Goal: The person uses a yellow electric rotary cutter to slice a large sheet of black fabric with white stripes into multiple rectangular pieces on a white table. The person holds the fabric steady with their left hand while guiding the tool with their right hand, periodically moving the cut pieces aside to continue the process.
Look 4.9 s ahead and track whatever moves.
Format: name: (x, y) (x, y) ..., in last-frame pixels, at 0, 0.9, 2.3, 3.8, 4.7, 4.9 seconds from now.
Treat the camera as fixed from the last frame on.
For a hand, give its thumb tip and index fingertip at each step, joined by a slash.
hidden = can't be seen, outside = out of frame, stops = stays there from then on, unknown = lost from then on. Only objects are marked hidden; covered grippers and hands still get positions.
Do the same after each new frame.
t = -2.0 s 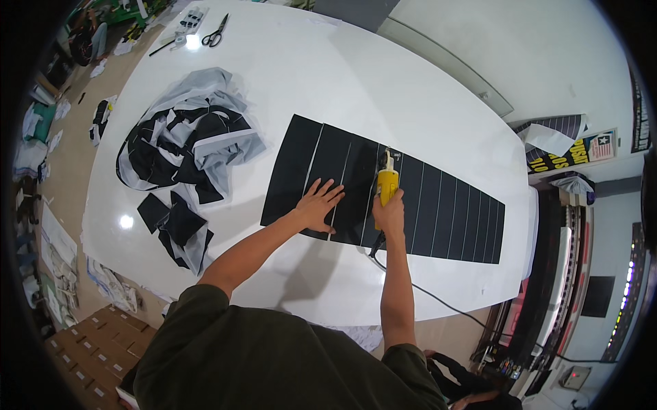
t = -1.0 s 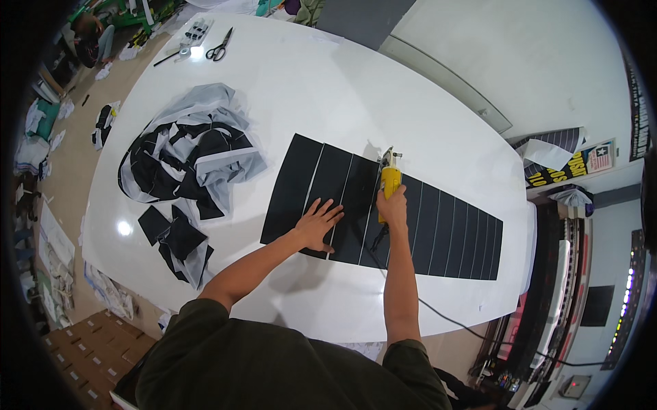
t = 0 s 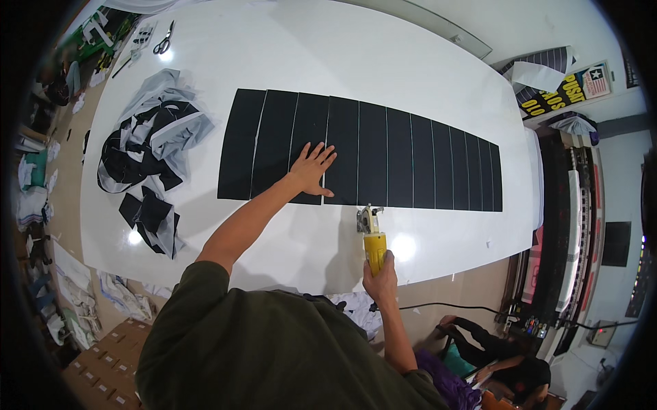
yellow electric rotary cutter: (375, 245) (371, 224) (374, 139) (404, 171) (398, 233) (399, 230)
right hand: (368, 264)/(387, 252) (363, 243)/(381, 233) (367, 156)/(385, 151) (397, 189)/(415, 180) (391, 252)/(408, 241) (391, 249)/(408, 237)

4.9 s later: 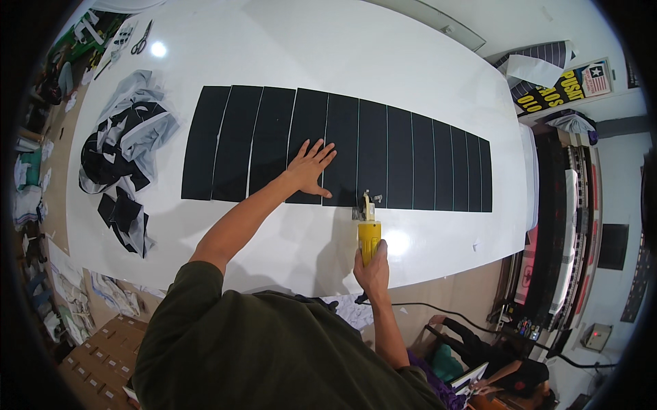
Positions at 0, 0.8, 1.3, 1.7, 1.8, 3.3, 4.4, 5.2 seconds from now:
yellow electric rotary cutter: (370, 233) (373, 193) (374, 167) (374, 145) (374, 140) (405, 169) (402, 259) (397, 229)
black fabric strip: (342, 150) (342, 150) (342, 150) (342, 150) (342, 150) (322, 132) (342, 143) (342, 143)
right hand: (360, 252)/(380, 240) (364, 212)/(383, 202) (365, 185)/(384, 179) (366, 165)/(384, 158) (365, 159)/(384, 152) (394, 184)/(411, 179) (394, 276)/(412, 266) (389, 248)/(406, 238)

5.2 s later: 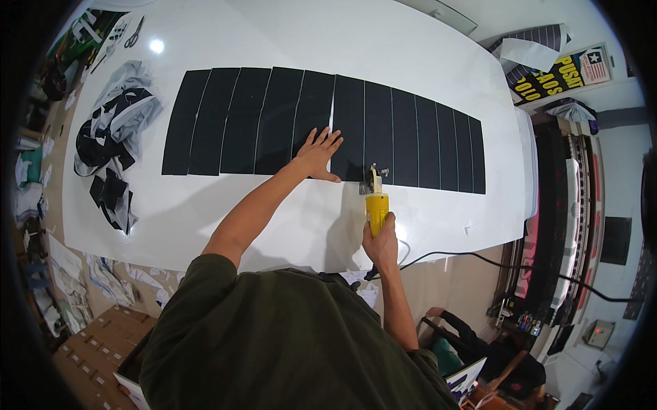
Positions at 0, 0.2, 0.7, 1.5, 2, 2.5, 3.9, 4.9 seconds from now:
yellow electric rotary cutter: (377, 205) (377, 199) (379, 170) (381, 128) (380, 109) (380, 97) (402, 214) (406, 182)
right hand: (368, 225)/(387, 215) (369, 219)/(388, 209) (372, 188)/(389, 181) (373, 145)/(391, 141) (374, 126)/(390, 121) (372, 112)/(390, 108) (396, 233)/(413, 222) (399, 200)/(415, 192)

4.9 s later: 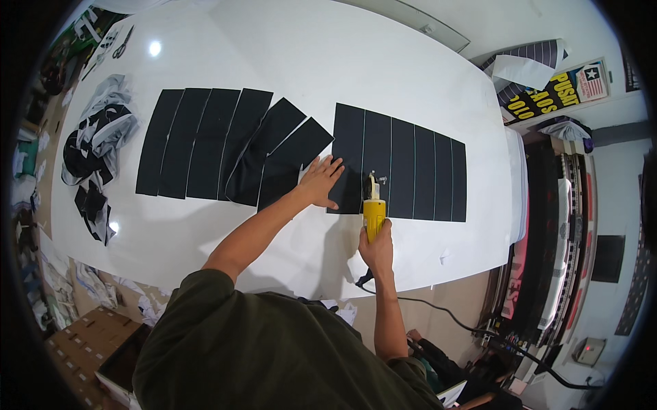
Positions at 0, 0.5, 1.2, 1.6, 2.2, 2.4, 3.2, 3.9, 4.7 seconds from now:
yellow electric rotary cutter: (374, 211) (377, 178) (379, 140) (379, 129) (385, 117) (406, 155) (403, 238) (349, 278) (345, 261)
black fabric strip: (262, 143) (262, 143) (262, 143) (262, 143) (262, 143) (263, 130) (214, 135) stops
black fabric strip: (287, 157) (287, 157) (287, 157) (287, 157) (287, 157) (259, 162) (200, 177) stops
black fabric strip: (349, 157) (349, 157) (349, 157) (349, 157) (344, 156) (289, 157) (228, 165) stops
left hand: (334, 208)/(341, 167) (335, 209)/(341, 167) (336, 210)/(342, 168) (337, 210)/(342, 168) (331, 208)/(337, 166) (280, 200)/(279, 156) (351, 205)/(359, 161) (307, 219)/(310, 171) unknown
right hand: (365, 230)/(383, 222) (368, 195)/(385, 191) (370, 156)/(388, 152) (370, 144)/(388, 142) (378, 130)/(397, 129) (399, 170)/(415, 168) (393, 255)/(412, 248) (340, 297)/(361, 284) (336, 281)/(358, 268)

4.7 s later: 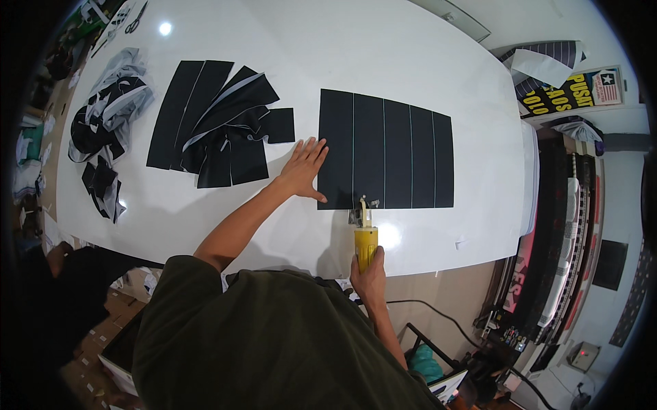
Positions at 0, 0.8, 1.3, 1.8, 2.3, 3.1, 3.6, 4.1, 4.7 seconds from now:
yellow electric rotary cutter: (365, 240) (368, 196) (369, 167) (370, 137) (369, 119) (404, 170) (391, 256) (372, 248) (374, 235)
black fabric strip: (232, 107) (232, 107) (232, 107) (232, 107) (232, 107) (227, 107) (211, 111) stops
black fabric strip: (337, 149) (337, 149) (337, 149) (337, 149) (337, 149) (228, 143) (212, 151) stops
right hand: (356, 259)/(378, 247) (359, 217)/(380, 205) (361, 187)/(379, 179) (362, 156)/(381, 149) (362, 136)/(380, 131) (396, 187)/(414, 181) (381, 275)/(402, 264) (362, 266)/(384, 253) (365, 253)/(383, 243)

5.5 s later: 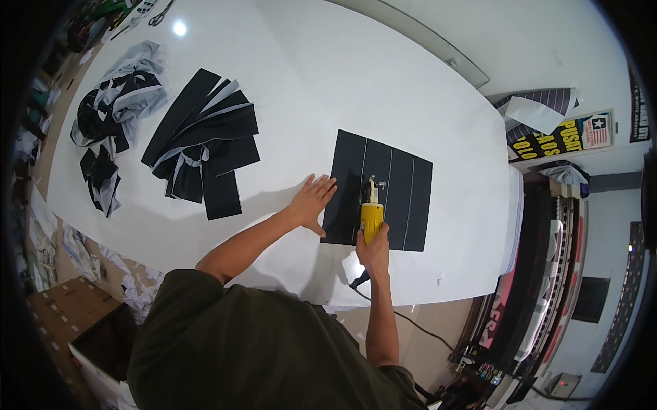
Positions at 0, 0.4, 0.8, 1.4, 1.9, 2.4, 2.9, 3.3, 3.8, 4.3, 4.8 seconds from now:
yellow electric rotary cutter: (372, 215) (375, 190) (377, 168) (379, 156) (405, 201) (383, 281) (353, 291) (355, 283) (359, 268) (367, 238) (373, 207)
black fabric strip: (219, 166) (219, 166) (219, 166) (219, 166) (199, 149) hidden hidden hidden hidden hidden hidden
black fabric strip: (346, 187) (346, 187) (346, 187) (346, 187) (217, 162) (195, 169) stops
right hand: (361, 232)/(379, 226) (366, 206)/(384, 201) (368, 184)/(386, 180) (369, 169)/(387, 167) (398, 215)/(411, 213) (372, 296)/(391, 291) (342, 306)/(361, 301) (343, 298)/(361, 292) (346, 284)/(367, 276) (355, 256)/(373, 250) (363, 223)/(380, 219)

